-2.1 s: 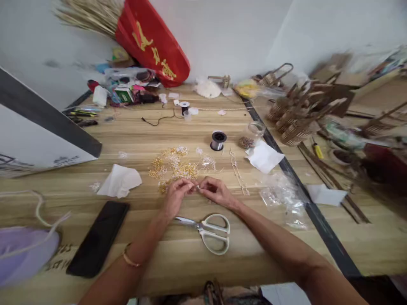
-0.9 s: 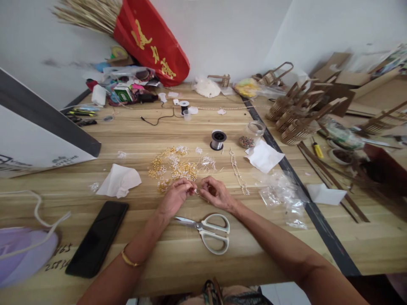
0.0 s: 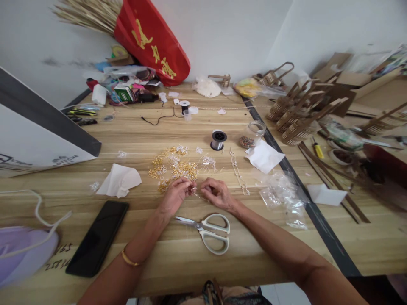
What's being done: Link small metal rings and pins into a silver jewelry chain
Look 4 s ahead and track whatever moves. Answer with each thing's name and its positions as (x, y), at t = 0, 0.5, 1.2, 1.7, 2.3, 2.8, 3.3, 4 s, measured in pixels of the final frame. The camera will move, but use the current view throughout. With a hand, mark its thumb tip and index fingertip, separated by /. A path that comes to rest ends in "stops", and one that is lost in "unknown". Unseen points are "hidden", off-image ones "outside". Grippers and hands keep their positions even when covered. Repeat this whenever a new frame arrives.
short silver beaded chain piece: (194, 188) (194, 189) (196, 189) (196, 188) (198, 190) stops
left hand: (192, 184)/(190, 186) (194, 184)/(193, 186) (194, 185)/(193, 186) (194, 185)/(193, 187) (199, 187)/(198, 189) (201, 190)/(200, 191) (202, 193)/(199, 189) (202, 194)/(200, 192)

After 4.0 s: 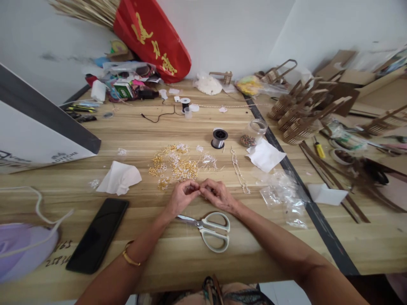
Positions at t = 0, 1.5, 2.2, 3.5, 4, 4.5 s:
left hand: (202, 192)/(200, 191) (200, 191)/(200, 192) (197, 185)/(197, 188) stops
right hand: (202, 190)/(202, 193) (202, 191)/(200, 193) (201, 190)/(198, 188) (209, 177)/(207, 176) (201, 187)/(200, 183) (202, 186)/(198, 188)

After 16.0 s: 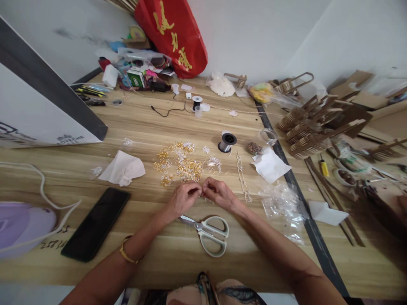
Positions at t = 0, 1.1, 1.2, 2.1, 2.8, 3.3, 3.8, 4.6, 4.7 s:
right hand: (204, 189)/(204, 193) (202, 189)/(200, 184) (203, 188)/(200, 183) (207, 187)/(207, 189) (203, 191)/(204, 193) (202, 191)/(198, 184) (209, 188)/(205, 179) (204, 191)/(199, 191) (204, 191)/(200, 191)

